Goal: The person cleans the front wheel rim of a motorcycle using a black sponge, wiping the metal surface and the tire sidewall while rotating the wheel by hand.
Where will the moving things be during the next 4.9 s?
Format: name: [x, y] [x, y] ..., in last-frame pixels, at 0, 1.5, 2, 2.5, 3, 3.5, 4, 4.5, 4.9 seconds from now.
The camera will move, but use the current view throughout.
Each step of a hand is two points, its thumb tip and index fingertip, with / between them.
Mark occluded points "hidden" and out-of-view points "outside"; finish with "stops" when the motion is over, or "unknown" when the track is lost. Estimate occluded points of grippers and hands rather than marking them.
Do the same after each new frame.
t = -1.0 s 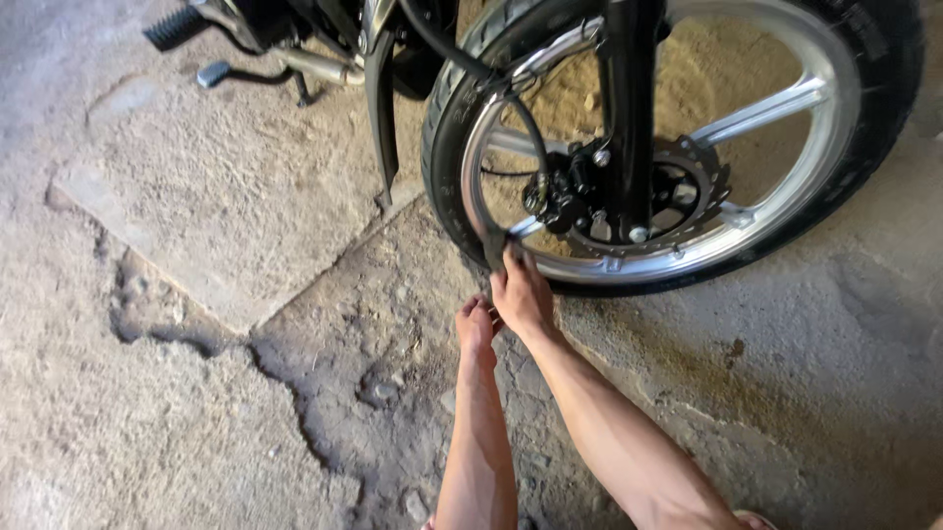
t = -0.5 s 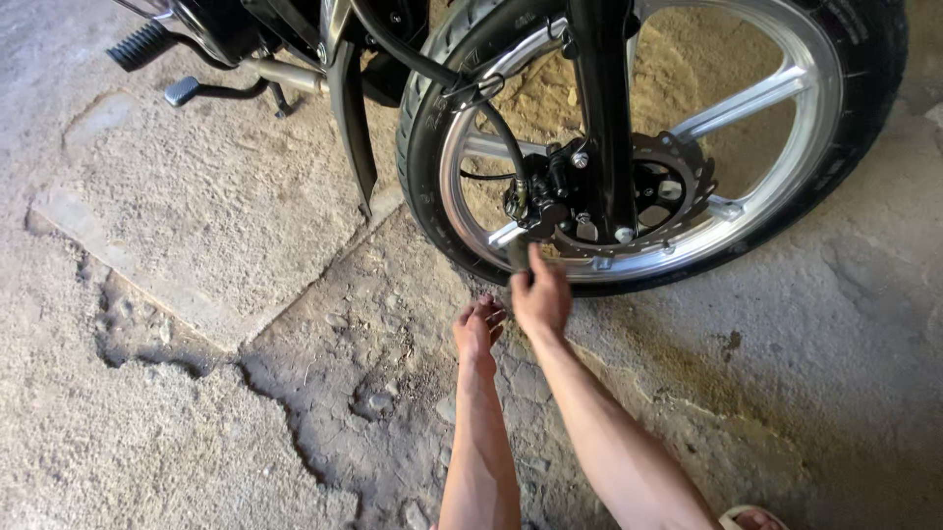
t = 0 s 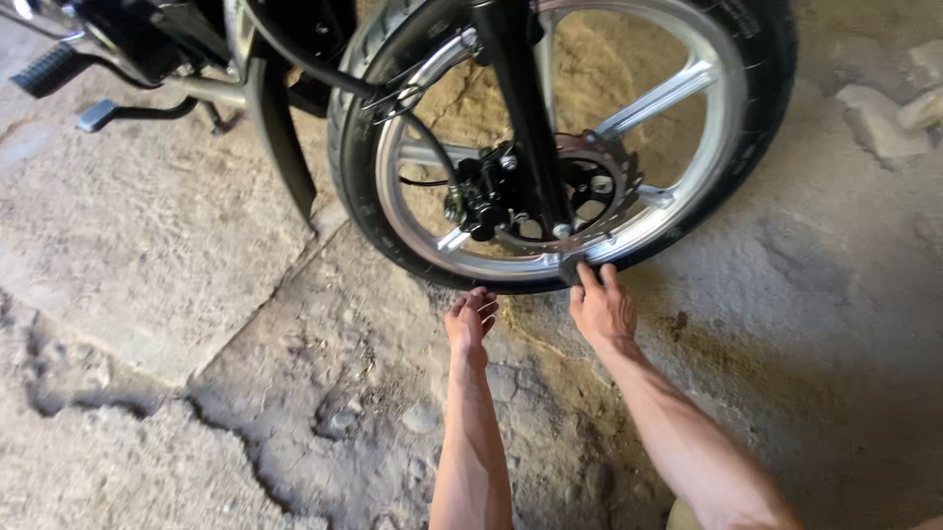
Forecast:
black sponge: [573, 268] [418, 133] [399, 147] [414, 162] [400, 246] [696, 120] [681, 128] [665, 93] [627, 53]
left hand: [476, 291]/[484, 290] [442, 283]/[441, 280] [450, 269]/[447, 267] [443, 264]/[452, 264] [443, 259]/[452, 253] [520, 280]/[526, 279] [512, 272]/[518, 272] [524, 278]/[531, 278] [524, 282]/[532, 279]
right hand: [571, 287]/[577, 261] [410, 168]/[430, 145] [399, 177]/[422, 137] [397, 190]/[415, 162] [415, 230]/[404, 211] [670, 165]/[690, 122] [670, 177]/[694, 135] [672, 132]/[674, 86] [641, 117]/[631, 74]

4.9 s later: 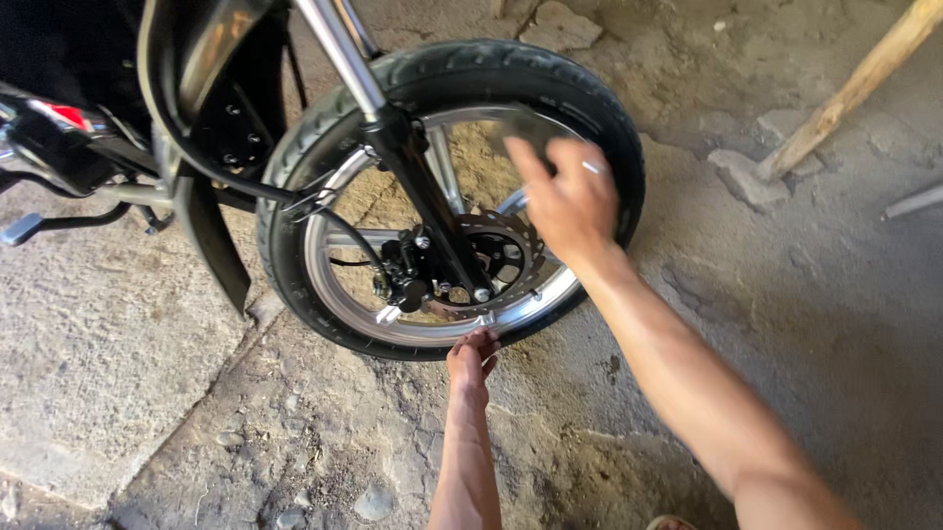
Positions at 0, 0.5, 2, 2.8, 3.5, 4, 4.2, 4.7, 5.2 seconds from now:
black sponge: [520, 132] [575, 136] [516, 257] [516, 246] [419, 221] [423, 301] [391, 235] [451, 292] [464, 250]
left hand: [478, 331]/[485, 328] [485, 346]/[493, 343] [456, 353]/[461, 345] [439, 356]/[444, 350] [479, 331]/[495, 327] [486, 315]/[492, 310] [505, 325]/[510, 321] [528, 317]/[518, 312] [582, 295]/[561, 289]
right hand: [542, 180]/[526, 149] [588, 195]/[580, 162] [512, 288]/[509, 255] [523, 284]/[520, 261] [426, 279]/[420, 236] [435, 290]/[423, 251] [400, 286]/[398, 241] [465, 317]/[439, 280] [482, 282]/[473, 253]

